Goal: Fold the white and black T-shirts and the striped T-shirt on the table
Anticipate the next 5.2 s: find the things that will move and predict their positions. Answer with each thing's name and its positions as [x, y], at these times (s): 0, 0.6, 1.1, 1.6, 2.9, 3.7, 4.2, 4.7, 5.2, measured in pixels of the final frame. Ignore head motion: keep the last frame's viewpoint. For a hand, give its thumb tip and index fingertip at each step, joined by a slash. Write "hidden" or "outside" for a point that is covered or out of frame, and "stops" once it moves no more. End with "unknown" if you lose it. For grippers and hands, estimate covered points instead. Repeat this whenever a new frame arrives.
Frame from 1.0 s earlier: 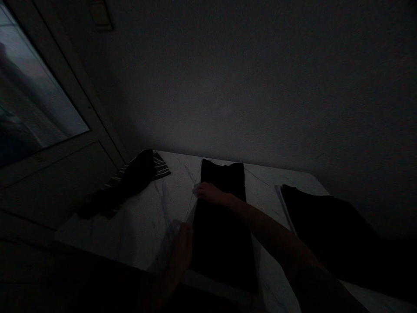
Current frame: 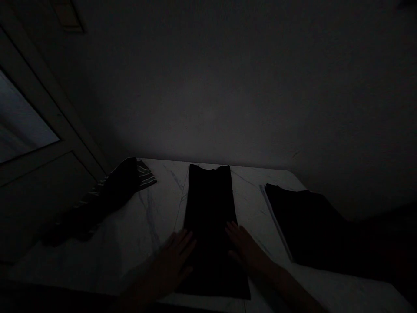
black T-shirt: [210, 228] [210, 226] [210, 225] [207, 217] [209, 215] [207, 221] stops

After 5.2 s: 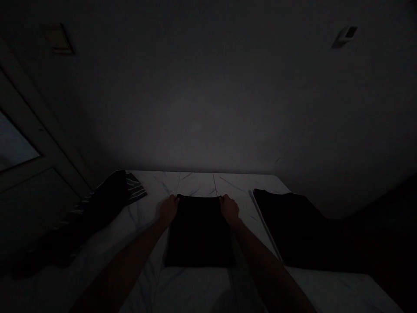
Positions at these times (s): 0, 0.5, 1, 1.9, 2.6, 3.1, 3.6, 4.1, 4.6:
black T-shirt: [200, 231] [201, 231] [201, 231] [201, 231] [201, 231] [201, 232] [200, 233] [203, 232] [277, 204]
left hand: [178, 199]/[176, 202] [192, 214]/[192, 203] [188, 218]/[187, 205] [184, 271]/[183, 246] [203, 245]/[206, 226] [178, 229]/[178, 219] [182, 216]/[180, 216] unknown
right hand: [221, 198]/[223, 201] [210, 210]/[211, 199] [209, 216]/[214, 201] [171, 218]/[170, 205] [211, 220]/[216, 206] [226, 225]/[231, 217] [221, 223]/[223, 221] [221, 224]/[221, 224] [279, 195]/[274, 191]

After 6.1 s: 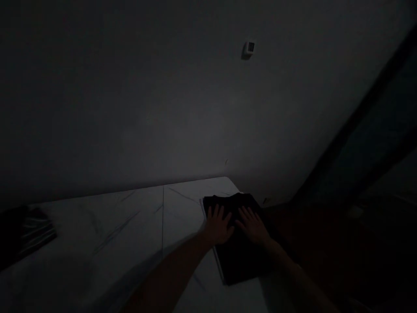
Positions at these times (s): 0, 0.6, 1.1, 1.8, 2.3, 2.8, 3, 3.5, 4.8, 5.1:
black short-sleeved T-shirt: [10, 235] [10, 235] outside outside outside [111, 290] [99, 295] [137, 293] [125, 271] [137, 253]
left hand: [235, 229]/[231, 214] [54, 274]/[59, 259] outside outside/[8, 312] [18, 287]/[38, 271] [56, 262]/[57, 249] [55, 258]/[59, 260] [104, 248]/[116, 237] outside [85, 205]/[80, 210]

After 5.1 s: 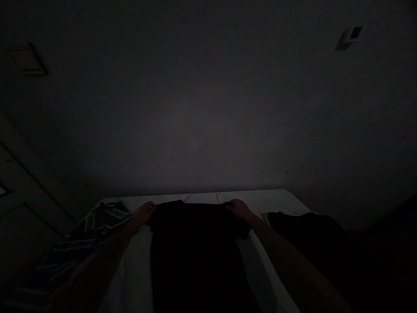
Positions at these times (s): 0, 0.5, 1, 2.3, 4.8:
black short-sleeved T-shirt: [199, 256] [195, 247] [197, 259] [200, 260] [208, 256]
left hand: [159, 203]/[155, 206] [156, 197]/[154, 195] [158, 276]/[157, 267] outside/[135, 305] unknown
right hand: [227, 204]/[228, 206] [226, 193]/[228, 191] [242, 285]/[246, 285] outside/[258, 303] [151, 209]/[152, 202]

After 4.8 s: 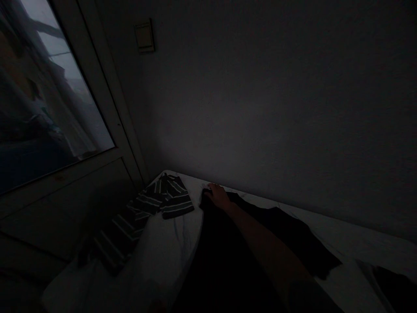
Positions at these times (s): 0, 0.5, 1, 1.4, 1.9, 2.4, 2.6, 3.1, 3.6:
black short-sleeved T-shirt: [251, 261] [244, 260] [244, 260] [244, 260] [244, 260] [239, 253] [238, 251] [237, 255] [238, 263]
right hand: [206, 193]/[207, 187] [267, 299]/[264, 263] outside/[294, 287] [275, 222]/[266, 213] [277, 218]/[275, 206] [333, 242]/[333, 244] [345, 244]/[342, 243] outside outside

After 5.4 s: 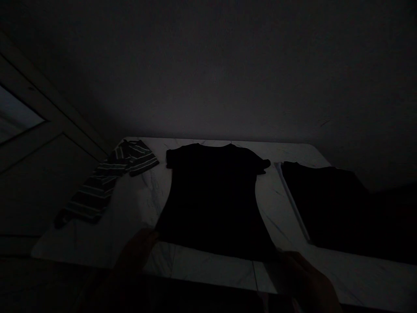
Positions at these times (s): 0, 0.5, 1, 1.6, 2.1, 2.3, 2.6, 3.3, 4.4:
black short-sleeved T-shirt: [214, 200] [216, 202] [214, 193] [218, 195] [212, 195] [212, 192] [213, 184] stops
left hand: [147, 242]/[159, 235] [153, 232]/[157, 228] [159, 227]/[166, 225] [162, 238]/[166, 226] [147, 231]/[151, 221] [152, 188]/[156, 186] [177, 144]/[178, 149] [180, 151]/[173, 151] [166, 152]/[167, 152]
right hand: [294, 277]/[273, 253] [266, 229]/[254, 220] [163, 169]/[168, 161] [183, 154]/[182, 153] [178, 157]/[174, 155] [196, 152]/[194, 151] [206, 151]/[201, 149] [200, 157]/[201, 148] unknown

